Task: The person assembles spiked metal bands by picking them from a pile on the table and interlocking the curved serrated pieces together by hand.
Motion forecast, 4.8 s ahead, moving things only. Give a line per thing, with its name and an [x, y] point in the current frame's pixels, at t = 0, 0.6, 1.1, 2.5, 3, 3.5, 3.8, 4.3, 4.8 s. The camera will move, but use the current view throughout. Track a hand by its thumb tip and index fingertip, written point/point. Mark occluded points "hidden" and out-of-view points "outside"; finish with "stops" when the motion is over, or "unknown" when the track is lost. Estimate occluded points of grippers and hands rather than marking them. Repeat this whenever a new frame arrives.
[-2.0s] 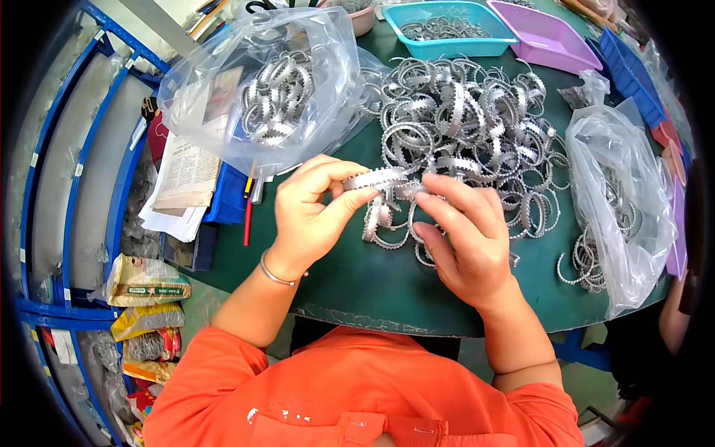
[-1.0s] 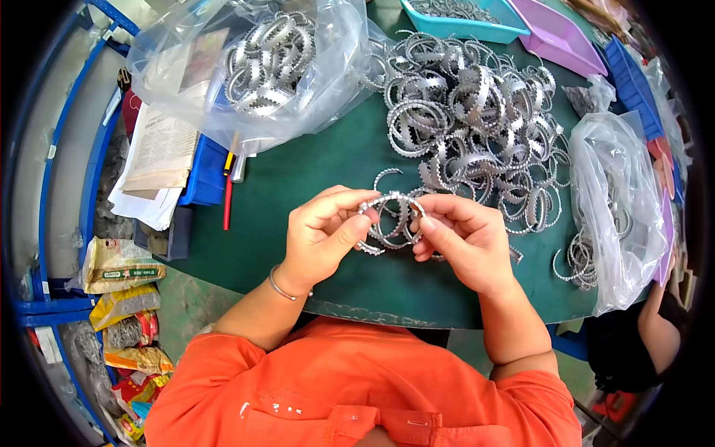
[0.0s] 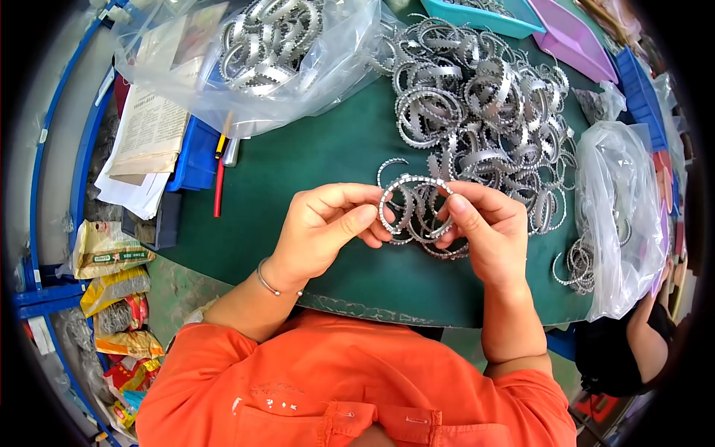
serrated silver metal band: [416, 206] [400, 214] [424, 221] [400, 209] [401, 209] [401, 211] [402, 206] [405, 220] [416, 252]
right hand: [454, 199]/[443, 186] [425, 228]/[422, 216] [476, 224]/[457, 221] [455, 194]/[429, 203] [451, 196]/[432, 203] [446, 208]/[434, 202] [439, 217]/[439, 191] [432, 249]/[448, 226] [420, 234]/[430, 209]

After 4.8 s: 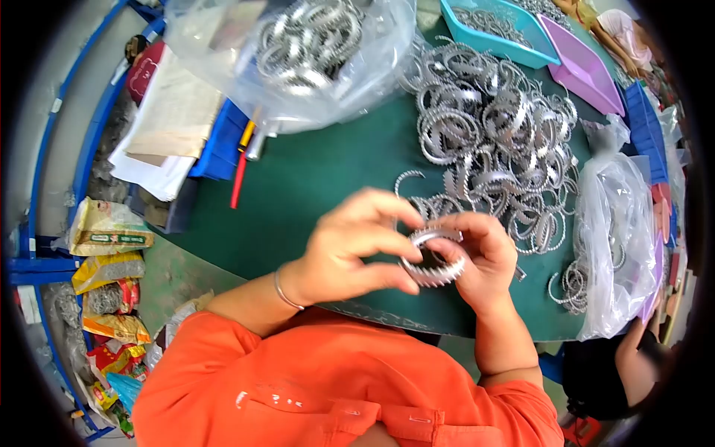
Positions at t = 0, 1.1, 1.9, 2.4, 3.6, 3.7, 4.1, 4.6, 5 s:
serrated silver metal band: hidden [463, 212] [444, 228] [432, 228] [433, 209] [432, 209] [430, 220] stops
left hand: [411, 283]/[413, 253] [426, 251]/[424, 195] [421, 269]/[432, 197] [407, 241]/[409, 219] [389, 202]/[409, 192] [390, 203]/[409, 191] [409, 246]/[419, 222] [393, 205]/[412, 188] [393, 209]/[410, 190]
right hand: [434, 242]/[447, 219] [493, 221]/[483, 215] [488, 224]/[475, 221] [466, 215]/[444, 210] [473, 206]/[456, 204] [473, 206]/[456, 204] [430, 247]/[433, 240] [473, 208]/[459, 224] [469, 209]/[453, 225]

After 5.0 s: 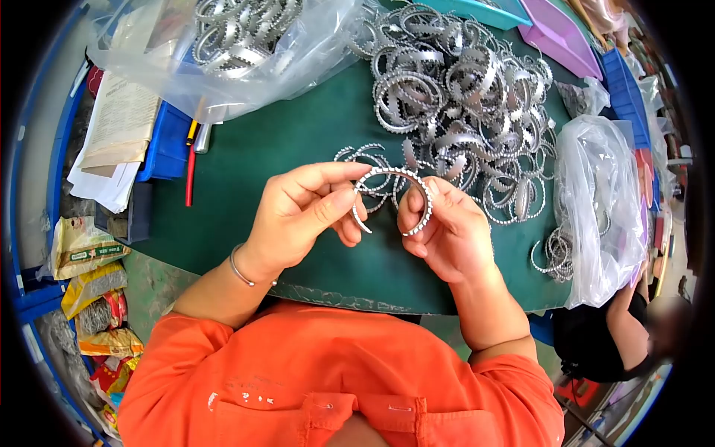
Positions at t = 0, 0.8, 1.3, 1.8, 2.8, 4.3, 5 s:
serrated silver metal band: [392, 199] [399, 202] [401, 194] [400, 207] [218, 18] [179, 33] [179, 33]
serrated silver metal band: [360, 165] [360, 165] [360, 165] [360, 165] [360, 165] [386, 204] [396, 195]
left hand: [346, 190]/[365, 167] [343, 191]/[366, 170] [347, 190]/[362, 168] [357, 208]/[361, 162] [211, 31]/outside [364, 182]/[378, 181] [350, 170]/[374, 169]
right hand: [435, 182]/[419, 202] [443, 177]/[417, 197] [435, 191]/[423, 186] [412, 236]/[442, 214] [437, 204]/[442, 198] [420, 194]/[406, 185] [433, 188]/[419, 179]

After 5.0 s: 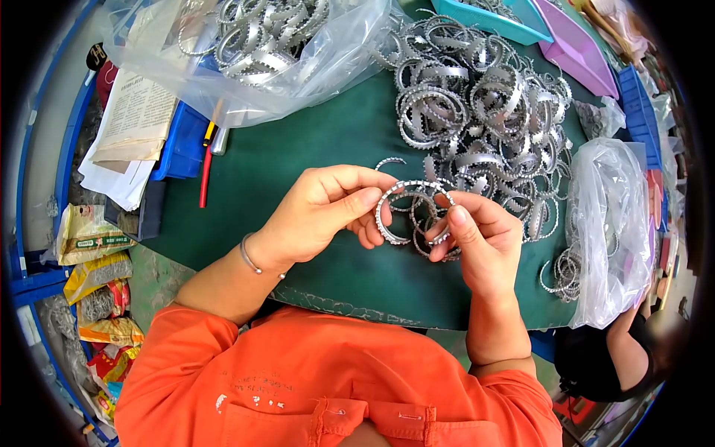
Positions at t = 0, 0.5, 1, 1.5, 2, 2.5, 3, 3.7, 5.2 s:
serrated silver metal band: [414, 211] [412, 220] [410, 227] [412, 214] [417, 213] [422, 214] [407, 234] [428, 239] hidden
left hand: [373, 186]/[396, 185] [380, 208]/[402, 193] [386, 217]/[401, 189] [381, 198]/[400, 192] [376, 189]/[400, 188] [377, 198]/[400, 191] [384, 219]/[393, 184] [385, 278]/[401, 277] [370, 207]/[377, 204]
right hand: [453, 209]/[439, 198] [440, 213]/[451, 193] [438, 222]/[437, 209] [470, 199]/[452, 192] [458, 199]/[437, 191] [457, 207]/[445, 189] [435, 262]/[462, 220] [472, 216]/[445, 204] [434, 215]/[411, 207]

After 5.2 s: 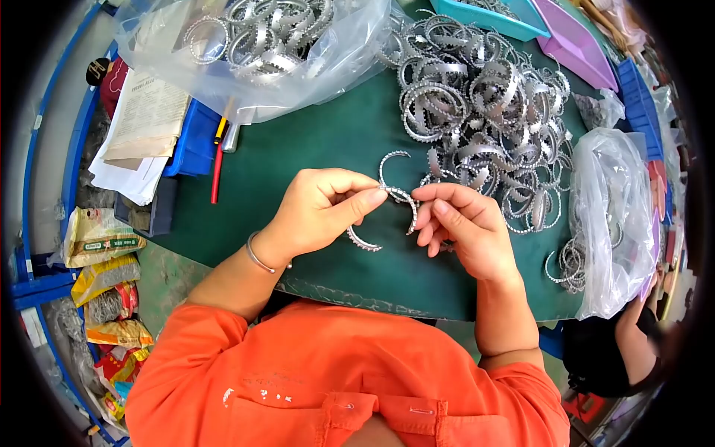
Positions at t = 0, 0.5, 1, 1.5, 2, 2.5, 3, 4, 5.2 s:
serrated silver metal band: [382, 217] [419, 200] [414, 199] [410, 203] [398, 210] [406, 212] [408, 207] [416, 199] [411, 194]
left hand: [377, 196]/[384, 194] [367, 180]/[390, 184] [369, 190]/[388, 178] [367, 189]/[389, 174] [378, 200]/[397, 163] [392, 211]/[410, 183] [374, 192]/[395, 181] [369, 189]/[392, 181] [373, 201]/[375, 177]
right hand: [438, 203]/[416, 196] [460, 191]/[445, 179] [457, 190]/[439, 184] [454, 189]/[436, 193] [444, 202]/[444, 191] [402, 241]/[414, 225] [452, 186]/[432, 192] [452, 195]/[439, 191] [450, 208]/[451, 191]

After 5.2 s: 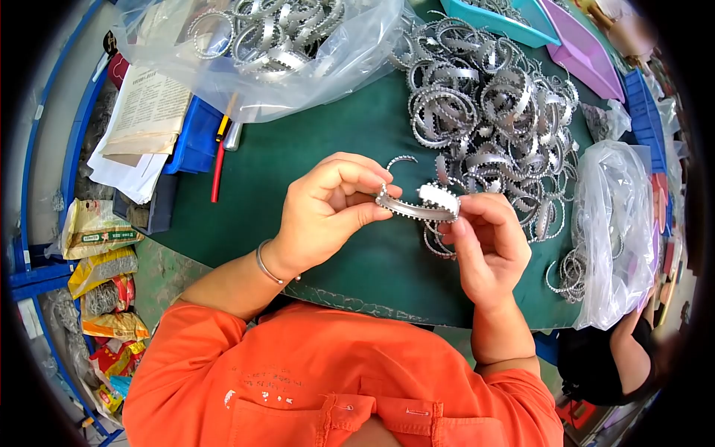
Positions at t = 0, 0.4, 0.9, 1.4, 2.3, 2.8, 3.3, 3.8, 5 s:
serrated silver metal band: [419, 203] [430, 220] hidden hidden hidden hidden hidden hidden hidden
serrated silver metal band: hidden hidden hidden [412, 205] [405, 173] [406, 165] [378, 151] [380, 215] [416, 229]
left hand: [380, 209]/[384, 185] [388, 256]/[406, 251] [399, 207]/[427, 177] [393, 210]/[407, 189] [396, 165]/[409, 138] [395, 185]/[400, 138] [364, 164]/[363, 162] [359, 183]/[370, 195] [372, 211]/[392, 215]
right hand: [458, 219]/[460, 202] [469, 206]/[463, 183] [463, 239]/[458, 231] [439, 214]/[438, 207] [422, 188]/[421, 168] [420, 179]/[418, 158] [395, 193]/[404, 141] [427, 230]/[423, 200] [456, 231]/[441, 231]

